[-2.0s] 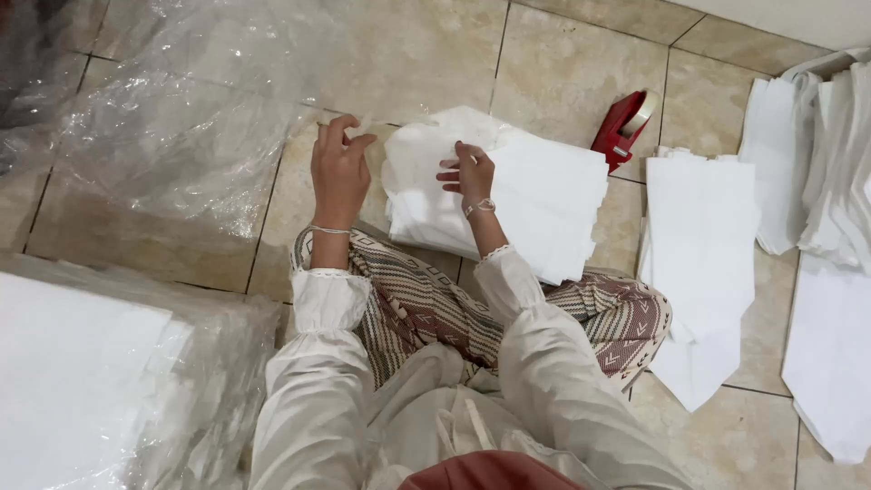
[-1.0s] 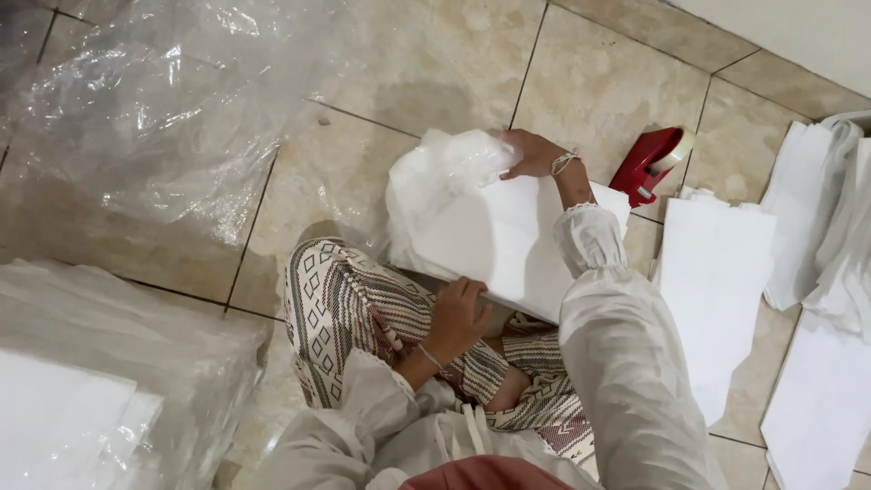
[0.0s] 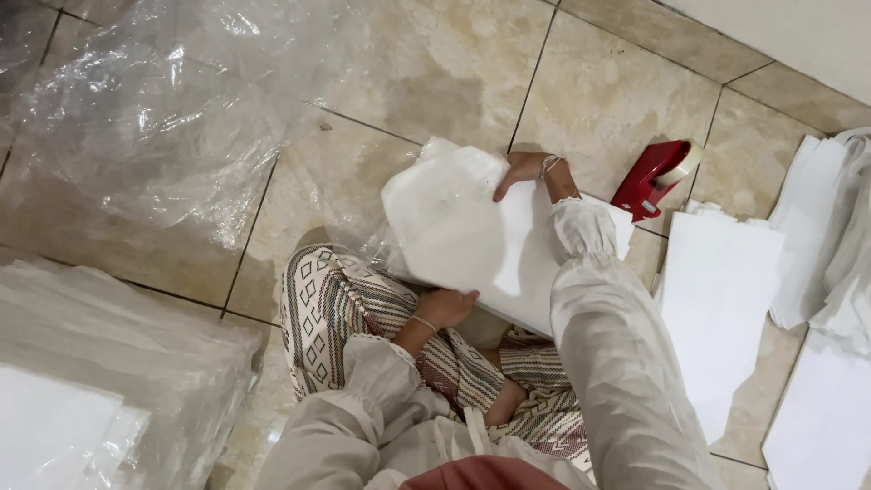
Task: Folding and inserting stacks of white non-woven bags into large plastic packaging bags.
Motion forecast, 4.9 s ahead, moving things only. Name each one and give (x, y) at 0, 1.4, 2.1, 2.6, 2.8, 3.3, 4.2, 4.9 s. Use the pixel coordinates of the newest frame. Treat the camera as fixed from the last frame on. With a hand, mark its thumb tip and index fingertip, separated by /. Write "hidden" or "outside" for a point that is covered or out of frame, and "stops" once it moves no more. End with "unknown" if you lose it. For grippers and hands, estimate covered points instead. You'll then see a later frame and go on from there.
stack of white non-woven bags: (501, 238) (561, 268) (555, 357) (496, 338) (493, 344) (503, 352) (492, 340) (482, 356)
clear plastic packaging bag: (347, 177) (347, 177) (347, 177) (347, 177) (347, 177) (347, 177) (390, 145) (427, 170)
left hand: (481, 290)/(461, 307) (460, 231)/(442, 187) (489, 304)/(467, 246) (447, 315)/(431, 252) (455, 293)/(433, 234) (454, 300)/(430, 239) (415, 197)/(435, 170) (479, 201)/(493, 184)
right hand: (500, 208)/(500, 184) (629, 273)/(641, 238) (616, 304)/(605, 282) (535, 318)/(563, 286) (532, 324)/(563, 284) (540, 286)/(560, 240) (538, 296)/(562, 263) (530, 294)/(562, 253)

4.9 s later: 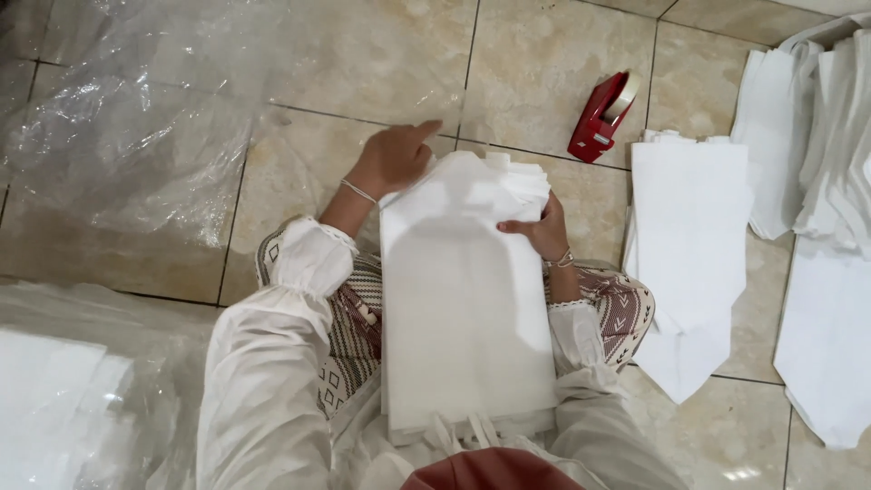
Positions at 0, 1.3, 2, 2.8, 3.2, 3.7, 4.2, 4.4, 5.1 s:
stack of white non-woven bags: (465, 299) (439, 290) (434, 284) (434, 282) (441, 282) (461, 293) (471, 307) (472, 289) (464, 147)
clear plastic packaging bag: (374, 122) (433, 130) (427, 134) (434, 138) (444, 148) (469, 163) (477, 185) (478, 175) (466, 120)
left hand: (427, 143)/(440, 127) (480, 176)/(482, 179) (491, 200)/(485, 184) (468, 203)/(469, 183) (399, 178)/(392, 182) (423, 226)/(404, 207) (427, 265)/(410, 241) (423, 252)/(406, 235) (425, 200)/(409, 189)
right hand: (498, 231)/(523, 187) (475, 215)/(509, 191) (475, 207)/(512, 174) (475, 210)/(502, 193) (487, 215)/(503, 201) (533, 221)/(535, 224) (540, 251)/(542, 261) (533, 237)/(539, 247) (517, 209)/(517, 215)

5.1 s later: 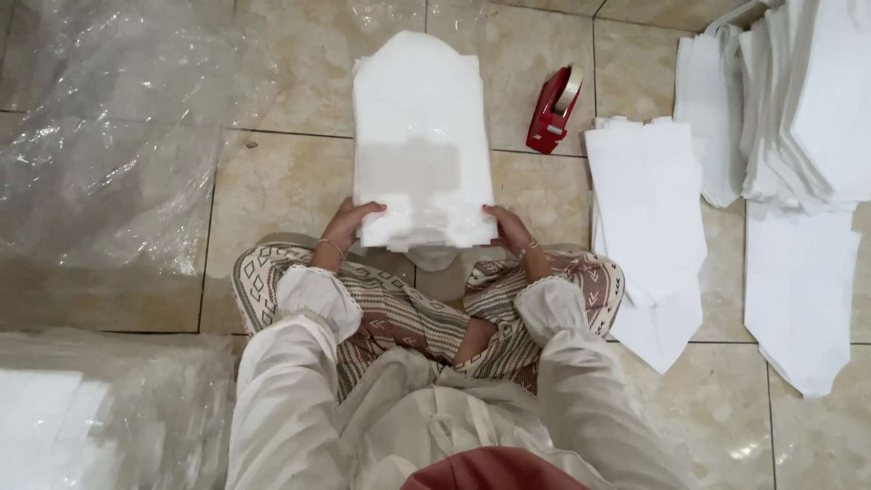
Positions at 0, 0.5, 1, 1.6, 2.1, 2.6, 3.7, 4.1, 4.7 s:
stack of white non-woven bags: (422, 147) (414, 86) stops
clear plastic packaging bag: (422, 122) (422, 130) (419, 133) (417, 113) (412, 93) (415, 92) (417, 105) stops
left hand: (391, 202)/(377, 195) (381, 228)/(338, 170) (411, 255)/(403, 222) (418, 257)/(399, 217) (430, 250)/(415, 209) (454, 176)/(463, 161) (437, 202)/(457, 189) (436, 205)/(456, 191) (431, 230)/(437, 206)
right hand: (481, 202)/(483, 209) (480, 229)/(518, 194) (434, 239)/(430, 206) (434, 199)/(433, 193) (425, 179)/(420, 169) (436, 189)/(430, 173) (475, 204)/(477, 198) (483, 215)/(475, 213) (456, 227)/(440, 196)

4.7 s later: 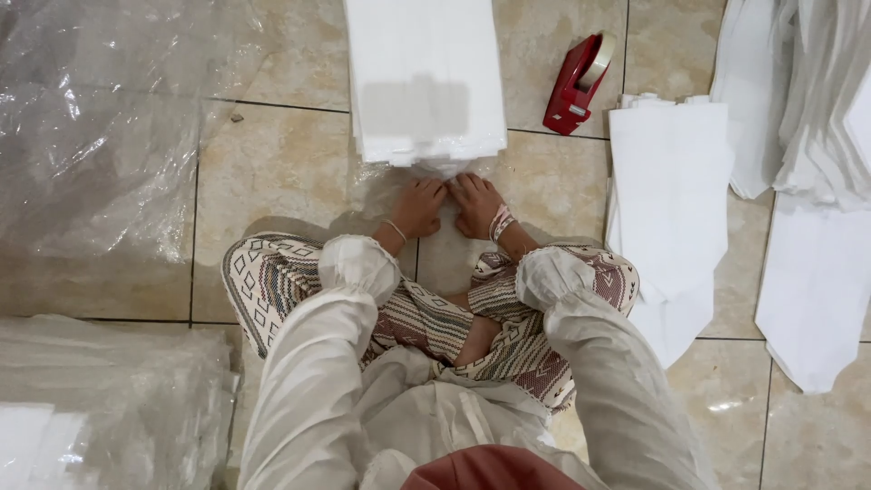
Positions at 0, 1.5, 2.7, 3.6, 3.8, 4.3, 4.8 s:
stack of white non-woven bags: (426, 65) (424, 56) (427, 67) (428, 85) stops
clear plastic packaging bag: (426, 82) (425, 68) (428, 77) (430, 99) stops
left hand: (436, 218)/(444, 193) (440, 140)/(433, 135) (441, 165)/(436, 163) (387, 236)/(395, 200) (384, 223)/(388, 200) (388, 226)/(389, 207) (349, 203)/(348, 203)
right hand: (464, 217)/(448, 183) (510, 145)/(532, 155) (454, 183)/(440, 155) (461, 203)/(456, 196) (467, 200)/(462, 195) (487, 204)/(476, 192) (534, 196)/(527, 174)

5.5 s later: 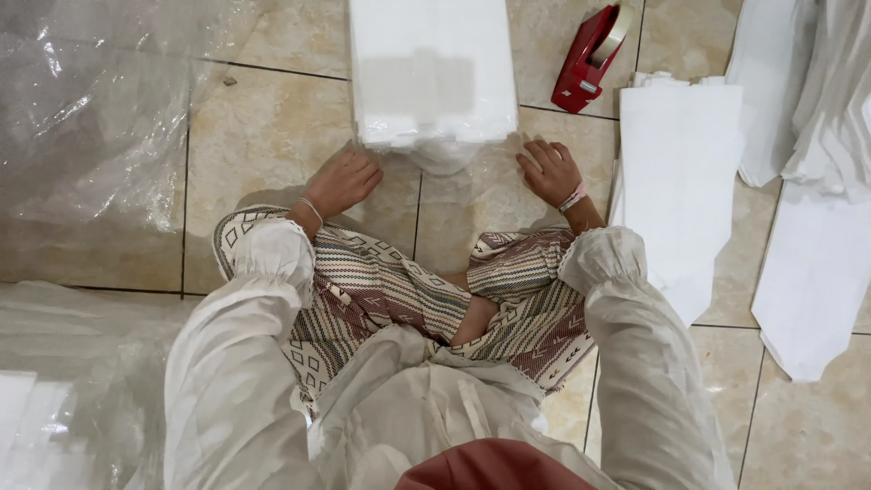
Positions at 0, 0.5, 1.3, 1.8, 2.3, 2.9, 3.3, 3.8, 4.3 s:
stack of white non-woven bags: (433, 52) (433, 52) (434, 42) (434, 10) (447, 8) (434, 57) (433, 60) stops
clear plastic packaging bag: (433, 68) (432, 67) (434, 52) (438, 23) (457, 14) (434, 60) (432, 63) stops
left hand: (371, 173)/(376, 172) (369, 181)/(378, 175) (358, 134)/(358, 162) (321, 66)/(337, 46) (325, 0)/(340, 10) (351, 123)/(354, 132) (356, 131)/(357, 141) (452, 153)/(443, 136) (447, 149)/(434, 141)
right hand: (523, 163)/(517, 155) (513, 171)/(506, 166) (529, 145)/(524, 145) (581, 74)/(556, 74) (625, 24)/(598, 57) (524, 131)/(515, 154) (512, 135)/(511, 151) (514, 137)/(512, 152) (524, 143)/(521, 146)

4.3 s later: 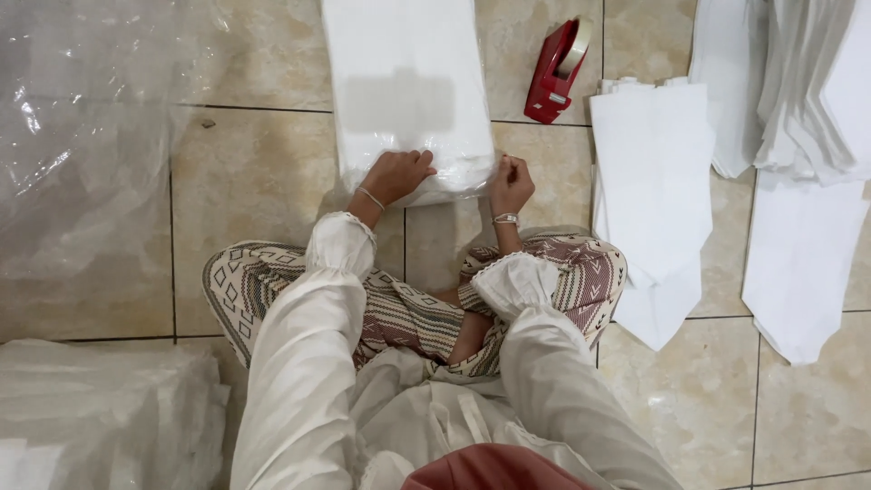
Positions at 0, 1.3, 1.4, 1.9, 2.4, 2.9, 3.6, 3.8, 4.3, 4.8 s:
strip of clear tape: hidden (565, 89) (565, 94) (551, 108) (531, 148) (503, 168) (503, 157) (494, 143) (488, 128) hidden
right hand: (507, 158)/(504, 161) (566, 97)/(567, 96) (561, 105)/(565, 107) (542, 122)/(543, 119) (538, 148)/(538, 148) (485, 161)/(488, 156) (478, 157)/(520, 129) (472, 156)/(500, 117) (475, 121)/(488, 111) (471, 77)/(492, 85)

